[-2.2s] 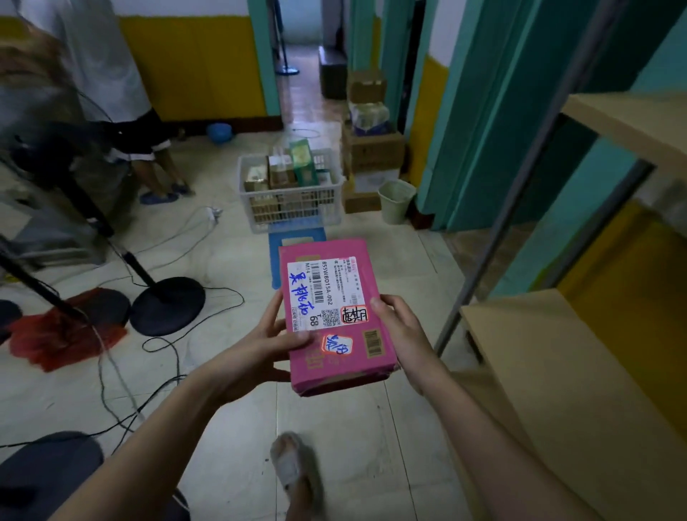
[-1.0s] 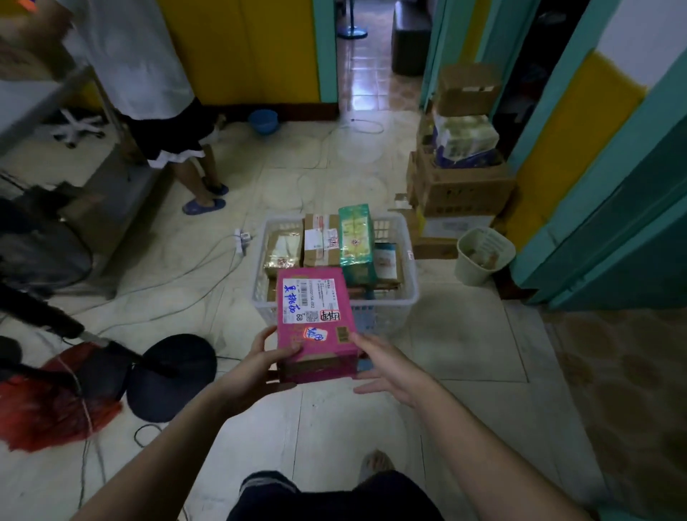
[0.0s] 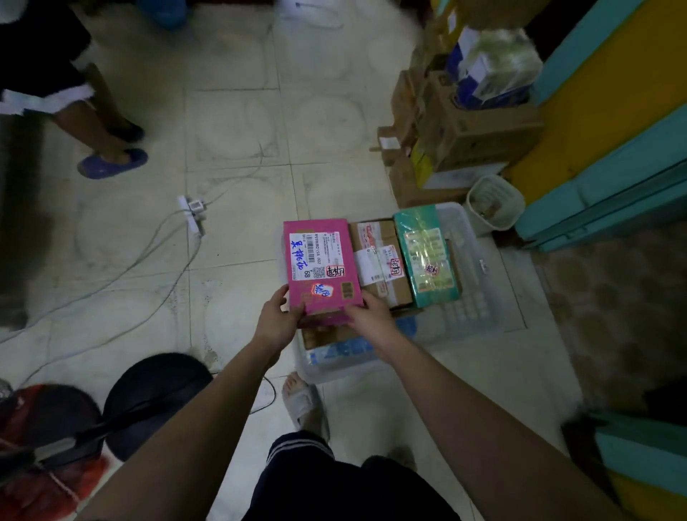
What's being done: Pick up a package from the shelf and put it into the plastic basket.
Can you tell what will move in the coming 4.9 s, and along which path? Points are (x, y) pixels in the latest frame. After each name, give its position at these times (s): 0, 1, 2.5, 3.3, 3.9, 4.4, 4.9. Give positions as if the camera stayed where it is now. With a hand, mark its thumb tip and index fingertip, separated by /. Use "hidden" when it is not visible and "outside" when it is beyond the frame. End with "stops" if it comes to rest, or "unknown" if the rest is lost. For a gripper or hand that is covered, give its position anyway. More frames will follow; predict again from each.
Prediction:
left hand: (305, 300)/(293, 284) outside unknown
right hand: (340, 306)/(334, 297) outside unknown

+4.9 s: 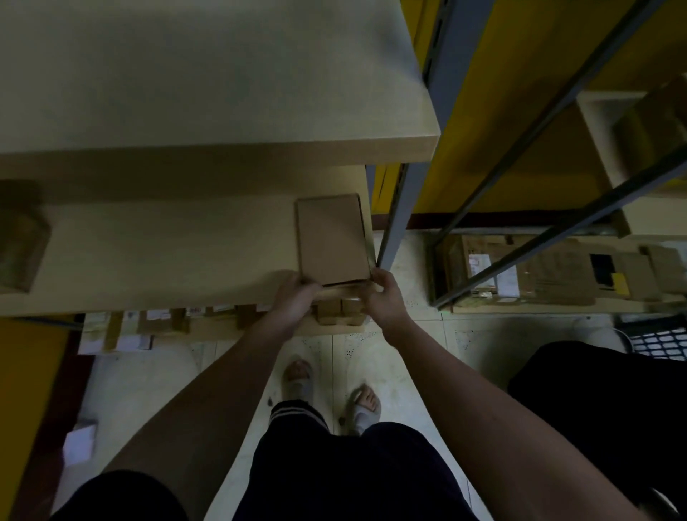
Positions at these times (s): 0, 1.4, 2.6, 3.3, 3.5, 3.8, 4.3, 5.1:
flat brown cardboard box: (332, 240) (212, 318) (161, 289) (131, 387) (64, 520) outside hidden hidden
left hand: (319, 284)/(316, 281) (170, 374)/(194, 320) (80, 342)/(92, 315) outside outside outside unknown
right hand: (363, 286)/(373, 269) (252, 296)/(241, 299) (222, 295)/(238, 269) (159, 312)/(148, 306) (66, 380)/(60, 380) outside unknown

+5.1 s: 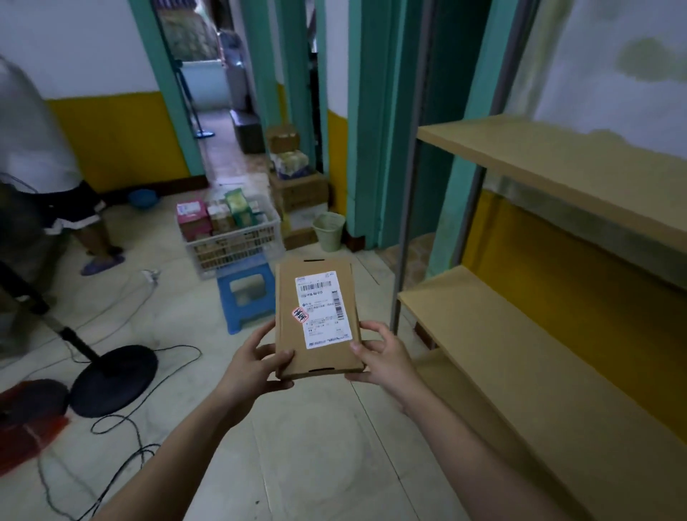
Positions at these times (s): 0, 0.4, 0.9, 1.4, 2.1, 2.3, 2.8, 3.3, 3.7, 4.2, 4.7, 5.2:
flat brown cardboard box: (318, 317) (261, 251) (248, 200) (255, 188) (253, 182) (253, 188) (256, 183) (245, 159) (245, 159) hidden hidden hidden
left hand: (291, 353)/(279, 320) (251, 284)/(235, 270) (240, 225)/(233, 222) (247, 206)/(242, 206) (259, 209)/(260, 207) (259, 211)/(263, 207) (263, 192)/(259, 196) (276, 154)/(276, 159) (316, 151)/(321, 161) (361, 209)/(387, 213) (435, 431)/(519, 447) outside
right hand: (351, 344)/(357, 326) (290, 277)/(294, 265) (272, 222)/(276, 218) (271, 205)/(274, 204) (267, 198)/(267, 194) (263, 204)/(264, 203) (272, 196)/(272, 197) (280, 158)/(284, 165) (319, 159)/(326, 167) (355, 218)/(374, 235) (409, 443)/outside outside

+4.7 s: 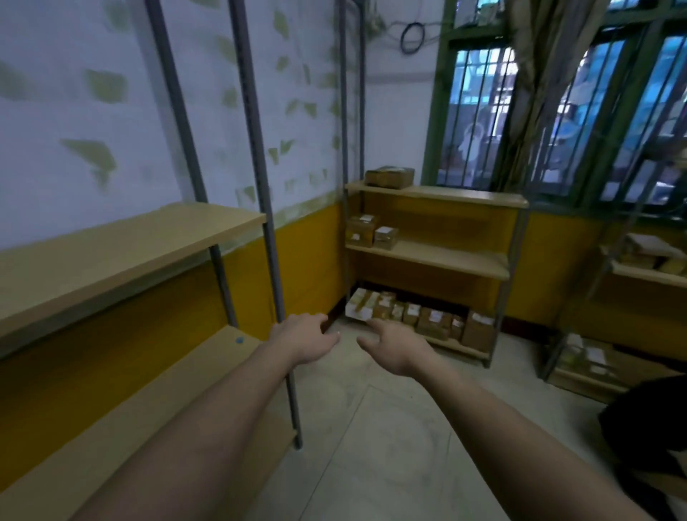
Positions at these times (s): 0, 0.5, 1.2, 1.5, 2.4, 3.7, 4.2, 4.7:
left hand: (343, 330)/(325, 312) (365, 285)/(359, 285) (375, 248)/(367, 250) (364, 246)/(357, 251) (348, 304)/(344, 303) (354, 309)/(350, 303) (351, 304)/(350, 304) (356, 302)/(351, 298)
right hand: (356, 334)/(368, 315) (376, 287)/(387, 282) (388, 248)/(395, 255) (375, 250)/(381, 254) (368, 306)/(372, 317) (372, 311)/(370, 316) (372, 307)/(369, 315) (374, 310)/(375, 316)

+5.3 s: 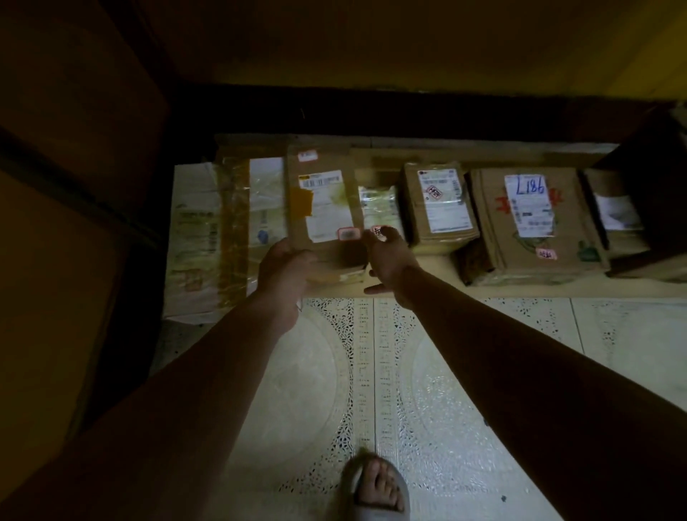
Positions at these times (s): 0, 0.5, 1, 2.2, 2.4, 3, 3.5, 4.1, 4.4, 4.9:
long brown box with yellow tape: (325, 213) (327, 207) (342, 187) hidden hidden hidden hidden hidden hidden hidden
left hand: (314, 259)/(308, 246) (319, 257)/(311, 252) (313, 217)/(299, 217) unknown
right hand: (362, 228)/(374, 228) (346, 240)/(348, 236) (379, 232)/(384, 217) unknown

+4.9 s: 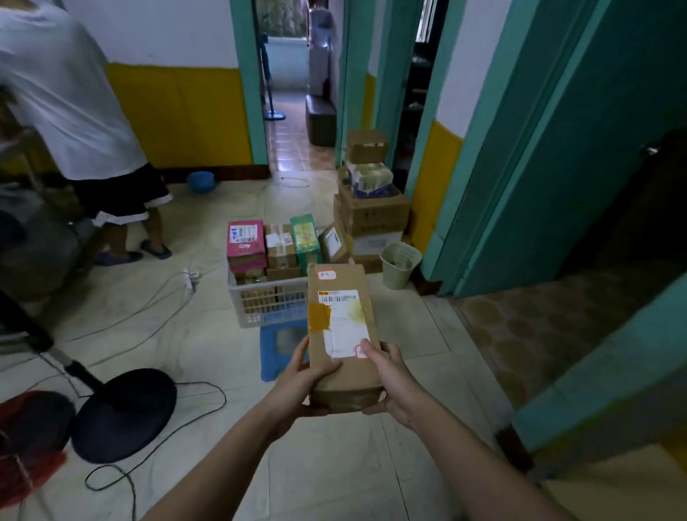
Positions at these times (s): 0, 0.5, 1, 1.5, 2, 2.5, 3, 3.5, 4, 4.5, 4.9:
long brown box with yellow tape: (343, 335) (333, 251) (310, 238) (292, 249) (271, 256) (273, 253) (270, 254) (272, 254) (282, 241) (273, 206) (271, 211)
left hand: (345, 361)/(321, 335) (331, 263)/(325, 256) (306, 240)/(295, 252) (260, 257)/(255, 262) (239, 261)/(238, 266) (240, 252)/(237, 258) (245, 247)/(248, 264) (246, 254)/(246, 269) (238, 235)/(243, 247) (271, 227)/(260, 216) (268, 231)/(257, 224)
right hand: (362, 340)/(369, 344) (347, 256)/(350, 259) (332, 231)/(326, 229) (309, 237)/(307, 239) (288, 239)/(295, 244) (293, 247)/(303, 246) (293, 250)/(301, 244) (291, 244)/(300, 239) (302, 232)/(310, 231) (280, 227)/(282, 229) (281, 228)/(283, 226)

